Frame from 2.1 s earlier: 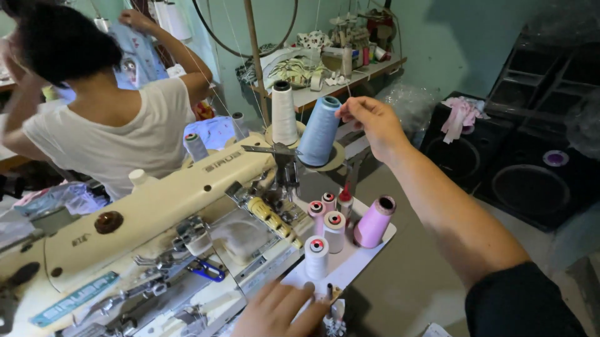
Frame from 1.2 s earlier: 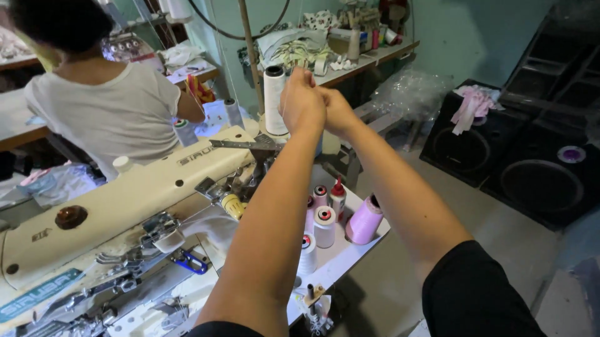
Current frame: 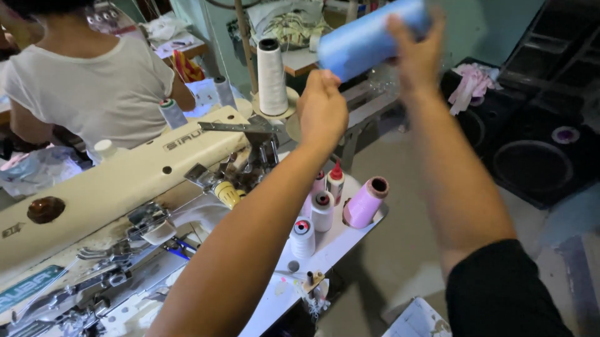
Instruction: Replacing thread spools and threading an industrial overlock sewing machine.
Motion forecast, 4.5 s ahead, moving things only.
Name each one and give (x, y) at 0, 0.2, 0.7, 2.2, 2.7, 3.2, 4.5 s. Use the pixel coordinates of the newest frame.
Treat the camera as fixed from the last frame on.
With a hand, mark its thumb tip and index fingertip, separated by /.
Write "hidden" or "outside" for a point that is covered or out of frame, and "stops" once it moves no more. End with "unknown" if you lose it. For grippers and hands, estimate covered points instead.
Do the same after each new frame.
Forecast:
large blue thread cone: (370, 42) (394, 90) (452, 138) (385, 191) stops
large white thread cone: (271, 78) (271, 78) (271, 78) (271, 78) (271, 78) (271, 78) (421, 64)
left hand: (323, 73)/(335, 85) (328, 69)/(341, 82) (353, 90)/(355, 103) (362, 135)/(366, 143) (356, 151)/(367, 160) (347, 166)/(359, 172) (382, 94)/(367, 97)
right hand: (388, 25)/(427, 6) (397, 79)/(433, 56) (452, 140)/(497, 98) (317, 236)/(316, 228) (369, 201)/(367, 202) (290, 62)/(287, 48) (494, 41)/(466, 59)

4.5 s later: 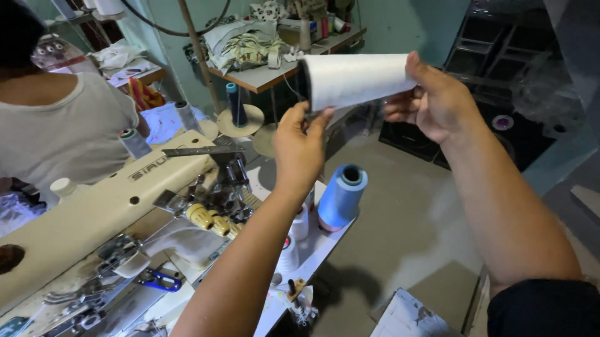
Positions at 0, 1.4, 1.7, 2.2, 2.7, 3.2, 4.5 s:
large white thread cone: (356, 80) (305, 70) (274, 121) (274, 116) stops
left hand: (326, 109)/(314, 113) (332, 154)/(334, 157) (329, 159)/(331, 161) (350, 170)/(351, 171) (332, 122)/(324, 116) (306, 8)/outside (302, 11)/(308, 20)
right hand: (413, 57)/(396, 71) (321, 46)/(325, 45) (264, 99)/(278, 78) (299, 98)/(276, 144) (305, 59)/(305, 77) (324, 28)/(329, 51) outside/(314, 16)

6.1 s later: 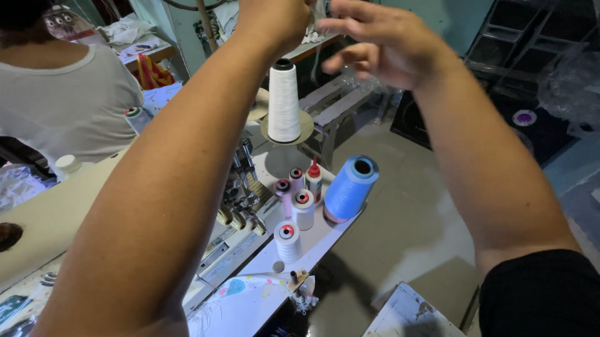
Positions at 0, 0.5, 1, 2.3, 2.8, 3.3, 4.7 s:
right hand: (347, 33)/(330, 9) (364, 42)/(362, 48) (376, 65)/(372, 63) (226, 92)/(223, 83) (193, 115)/(190, 115) (186, 93)/(197, 100) (240, 139)/(243, 142)

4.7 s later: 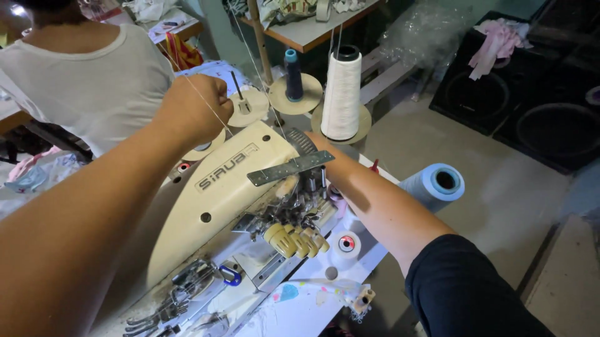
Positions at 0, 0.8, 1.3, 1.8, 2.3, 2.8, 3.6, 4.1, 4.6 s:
small white thread spool: (345, 251) (345, 251) (341, 253) (324, 110) (268, 77) (254, 63) (249, 2) (253, 43) (266, 47)
left hand: (225, 103)/(222, 109) (224, 98)/(215, 110) (235, 97)/(224, 104) (268, 98)/(269, 85) (248, 61)/(242, 65) (142, 19)/(149, 23) (223, 111)/(231, 116) (218, 42)/(221, 41) (153, 58)/(165, 48)
right hand: (285, 138)/(287, 140) (338, 255)/(336, 228) (348, 267)/(336, 232) (333, 130)/(348, 89) (278, 98)/(290, 58) (277, 87)/(290, 49) (290, 16)/(262, 17) (287, 43)/(272, 48) (299, 44)/(293, 53)

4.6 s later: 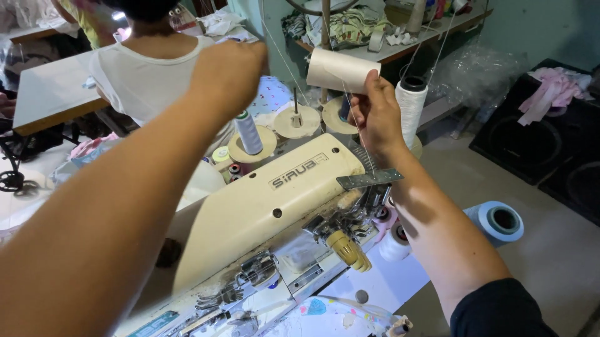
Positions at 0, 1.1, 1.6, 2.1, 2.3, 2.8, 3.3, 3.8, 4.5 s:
small white thread spool: (343, 72) (318, 68) (288, 104) (293, 102) stops
left hand: (241, 71)/(253, 64) (234, 135)/(228, 136) (203, 82)/(205, 91) (286, 109)/(289, 120) (283, 83)/(286, 74) (295, 44)/(299, 38) (298, 21)/(295, 24) (301, 5)/(303, 27) (293, 31)/(301, 24)
right hand: (375, 73)/(365, 80) (317, 66)/(342, 54) (281, 106)/(296, 96) (292, 58)/(283, 62) (310, 57)/(304, 65) (325, 63)/(322, 74) (317, 8)/(302, 29) (304, 18)/(317, 24) (306, 25)/(306, 24)

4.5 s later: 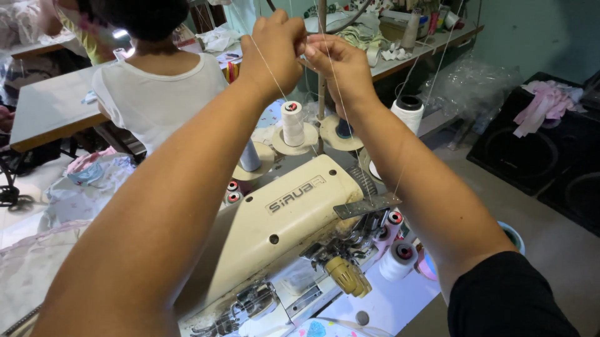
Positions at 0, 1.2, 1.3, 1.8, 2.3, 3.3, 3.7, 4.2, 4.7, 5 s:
light blue spool with green and red top: (249, 155) (249, 155) (249, 155) (249, 155) (249, 155) (257, 110) hidden hidden hidden hidden
left hand: (292, 55)/(300, 48) (262, 54)/(269, 42) (275, 58)/(274, 36) (261, 126)/(254, 101) (237, 113)/(220, 116) (205, 90)/(188, 88) (195, 85)/(184, 87) (194, 94)/(180, 93) (201, 96)/(182, 88) (215, 97)/(191, 84)
right hand: (305, 51)/(305, 49) (322, 94)/(329, 92) (324, 101)/(337, 83) (247, 139)/(235, 122) (240, 124)/(250, 132) (259, 101)/(265, 89) (311, 164)/(317, 152) (323, 182)/(327, 185) (392, 245)/(385, 234) (383, 280)/(388, 249)

